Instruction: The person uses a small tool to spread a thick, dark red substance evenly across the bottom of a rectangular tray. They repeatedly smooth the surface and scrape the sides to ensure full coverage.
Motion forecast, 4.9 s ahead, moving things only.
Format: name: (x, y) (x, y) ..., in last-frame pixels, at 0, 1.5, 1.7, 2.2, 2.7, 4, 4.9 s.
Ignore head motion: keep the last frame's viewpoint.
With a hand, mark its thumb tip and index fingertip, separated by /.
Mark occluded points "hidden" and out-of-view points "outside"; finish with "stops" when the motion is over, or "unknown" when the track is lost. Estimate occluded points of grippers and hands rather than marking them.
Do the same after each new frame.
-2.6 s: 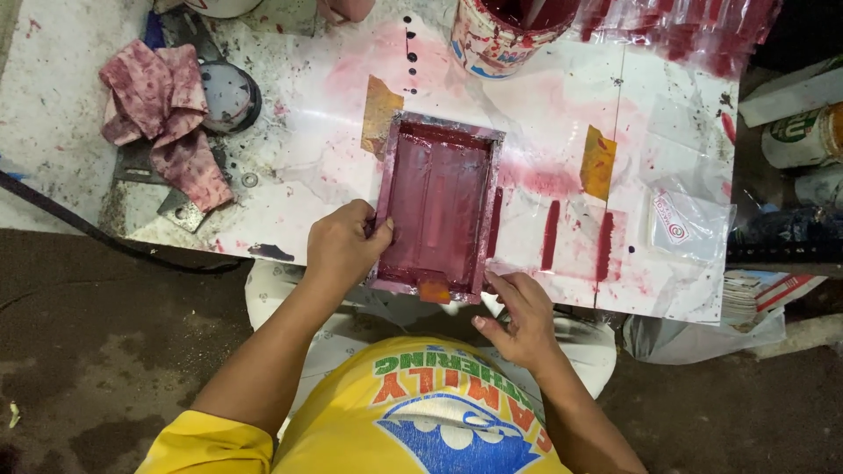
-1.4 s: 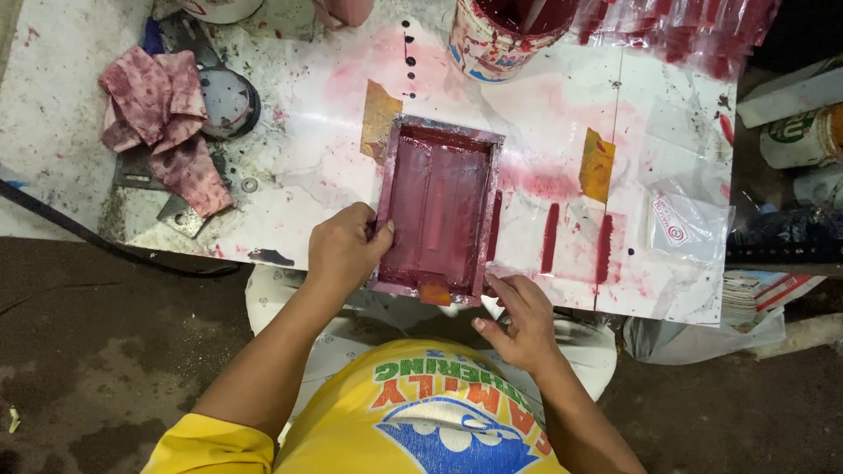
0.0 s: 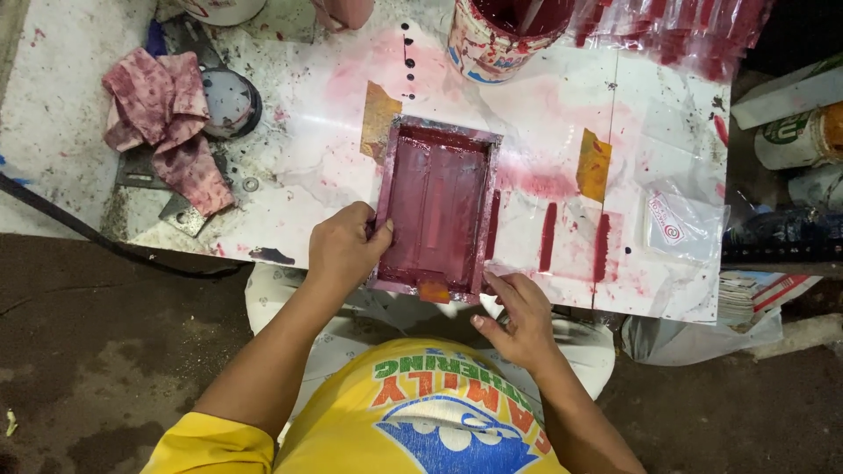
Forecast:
left hand: (388, 227)/(372, 225) (387, 227)/(371, 223) (372, 226)/(362, 215) (372, 224)/(361, 192) (392, 226)/(368, 198) (388, 219)/(365, 215) (386, 225)/(367, 218)
right hand: (473, 312)/(484, 275) (477, 310)/(486, 277) (486, 306)/(493, 276) (485, 305)/(491, 274) (486, 300)/(488, 279) (477, 308)/(486, 276) (477, 310)/(485, 277)

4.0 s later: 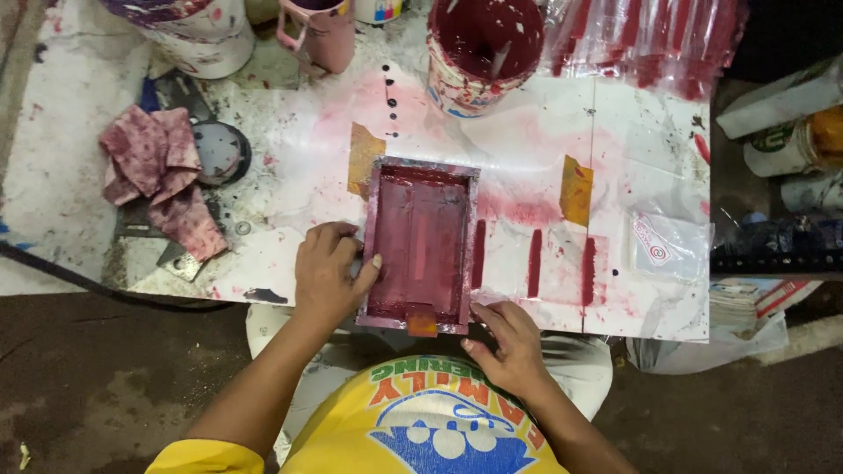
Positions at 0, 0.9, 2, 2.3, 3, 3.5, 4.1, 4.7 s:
left hand: (376, 256)/(354, 252) (375, 260)/(356, 254) (401, 276)/(374, 224) (406, 294)/(378, 220) (411, 317)/(369, 251) (401, 336)/(371, 240) (393, 333)/(372, 240) (391, 335)/(374, 242)
right hand: (466, 338)/(474, 305) (467, 339)/(474, 306) (453, 327)/(461, 298) (451, 326)/(459, 301) (450, 326)/(459, 302) (451, 324)/(459, 301) (449, 322)/(461, 300) (423, 342)/(429, 305)

